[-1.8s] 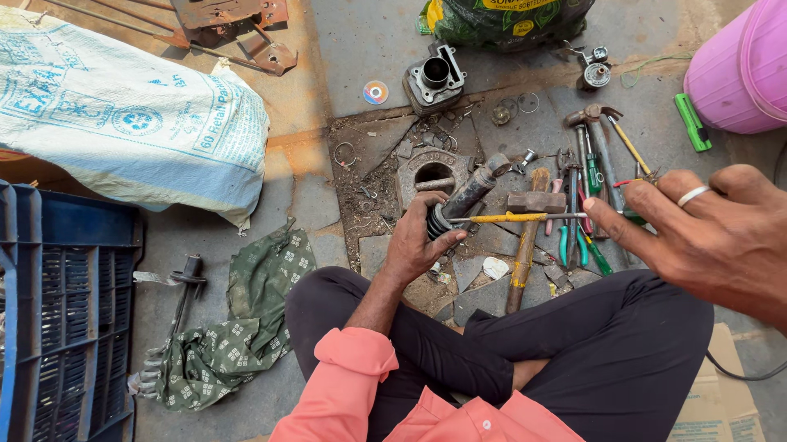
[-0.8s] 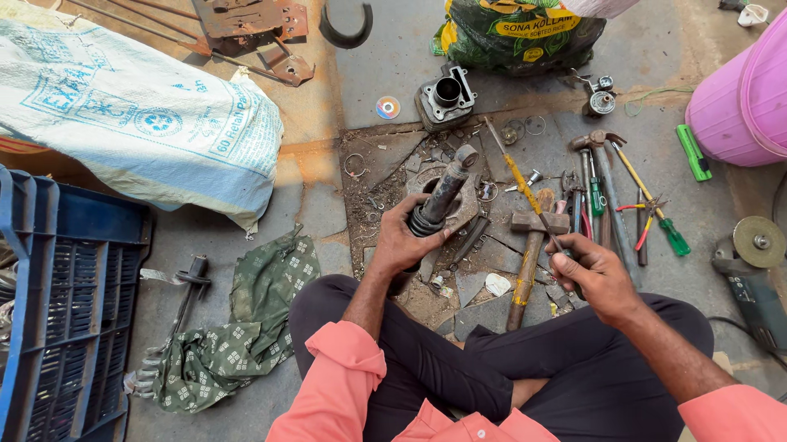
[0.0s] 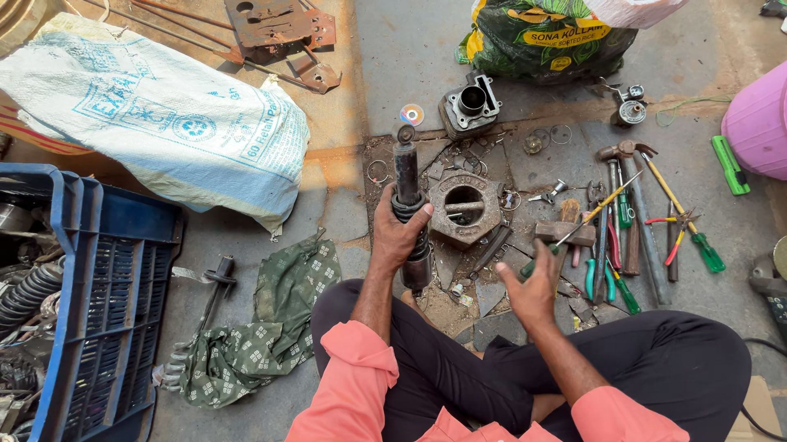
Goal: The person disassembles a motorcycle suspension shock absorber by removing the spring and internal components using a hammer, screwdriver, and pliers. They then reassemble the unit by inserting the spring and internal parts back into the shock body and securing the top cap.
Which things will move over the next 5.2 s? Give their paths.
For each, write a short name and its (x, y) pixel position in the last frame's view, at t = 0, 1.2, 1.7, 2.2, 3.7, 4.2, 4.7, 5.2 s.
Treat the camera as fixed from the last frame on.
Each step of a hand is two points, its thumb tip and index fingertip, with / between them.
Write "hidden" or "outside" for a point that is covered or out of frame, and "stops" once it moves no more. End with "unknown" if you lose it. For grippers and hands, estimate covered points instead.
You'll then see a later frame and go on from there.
shock absorber body with chrome sleeve: (409, 211) (461, 282) (528, 314) (483, 250) (465, 230) (470, 234) (467, 209) (478, 223)
black coil spring: (412, 227) (385, 221) (369, 197) (358, 163) outside outside hidden hidden
long screwdriver with yellow shaft and dark green handle: (582, 223) (517, 218) stops
left hand: (431, 207)/(416, 192) (342, 181)/(356, 191) (313, 199)/(330, 200) (326, 195)/(347, 193) (428, 197)/(435, 201) (443, 202)/(431, 207) (447, 209)/(436, 208) (442, 214)/(438, 205)
right hand: (502, 269)/(542, 245) (530, 356)/(520, 324) (580, 381)/(569, 356) (510, 312)/(516, 290) (721, 36)/(723, 26) outside (513, 253)/(530, 229) (493, 273)/(499, 263)

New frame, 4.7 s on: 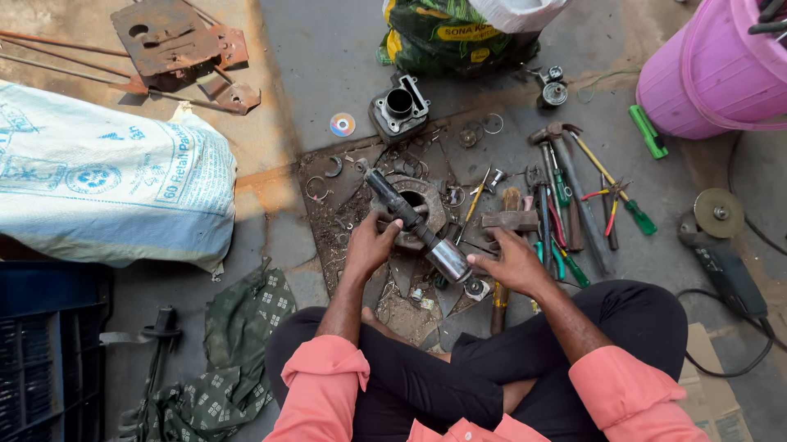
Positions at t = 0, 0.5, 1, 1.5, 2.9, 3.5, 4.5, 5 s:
shock absorber body with chrome sleeve: (419, 228) (433, 240) (469, 260) (468, 241) (484, 223) (506, 242) (552, 299) (548, 302)
left hand: (399, 232)/(389, 231) (395, 239)/(389, 229) (420, 259)/(422, 238) (435, 257)/(425, 247) (477, 290)/(478, 258) (510, 288)/(512, 283) (626, 400)/(603, 357) (603, 411)/(581, 371)
right hand: (471, 266)/(484, 238) (455, 289)/(460, 275) (518, 301)/(519, 258) (530, 264)/(533, 206) (530, 151)/(506, 157) (538, 155)/(498, 178) (559, 182)/(509, 207) (569, 185)/(515, 209)

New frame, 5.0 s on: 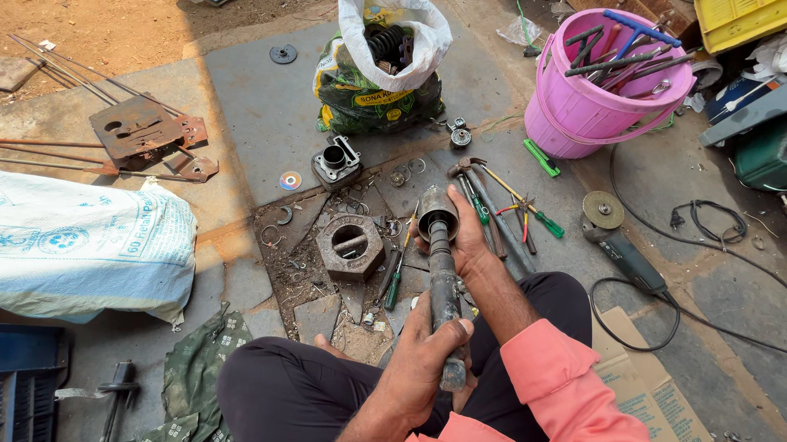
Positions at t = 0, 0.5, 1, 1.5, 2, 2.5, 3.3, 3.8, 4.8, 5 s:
shock absorber body with chrome sleeve: (441, 268) (439, 266) (433, 266) (438, 264) (442, 260) (449, 246) (425, 241) (424, 223) (369, 244) (359, 251)
left hand: (466, 323)/(461, 308) (457, 322)/(459, 306) (449, 333)/(452, 311) (457, 331)/(456, 292) (431, 346)/(452, 301) (462, 358)/(437, 299) (427, 350)/(426, 314) (435, 322)/(420, 311) (389, 306)/(375, 305) (383, 305)/(372, 306)
right hand: (454, 184)/(419, 208) (444, 192)/(414, 214) (446, 188)/(411, 210) (445, 185)/(407, 211) (475, 164)/(438, 177) (491, 158)/(445, 163) (429, 252)/(412, 238) (427, 240)/(410, 230) (390, 267)/(393, 269) (400, 281)/(404, 284)

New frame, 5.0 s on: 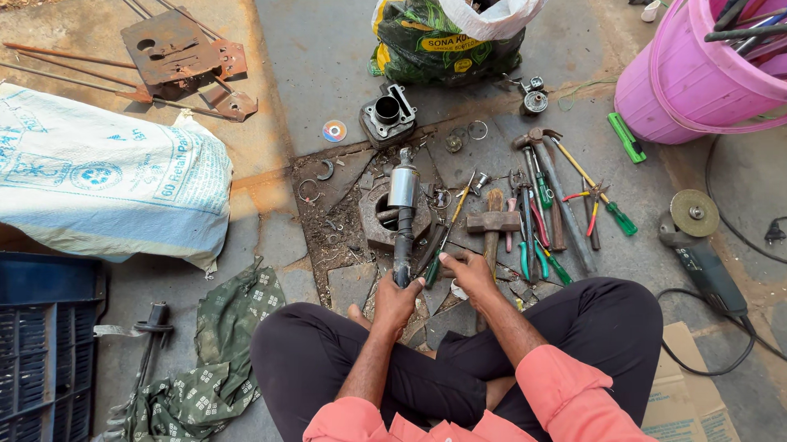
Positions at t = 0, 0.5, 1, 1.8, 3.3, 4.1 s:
long screwdriver with yellow shaft and dark green handle: (450, 230) (449, 228) (451, 241) (455, 295) (412, 300) (409, 287)
left hand: (423, 280)/(410, 279) (419, 283)/(407, 283) (416, 279)/(396, 269) (414, 273)/(402, 271) (394, 268)/(407, 279) (426, 278)/(409, 277)
right hand: (442, 255)/(444, 257) (437, 259)/(451, 262) (452, 265)/(456, 268) (490, 332)/(481, 301) (428, 333)/(427, 318) (422, 333)/(424, 321)

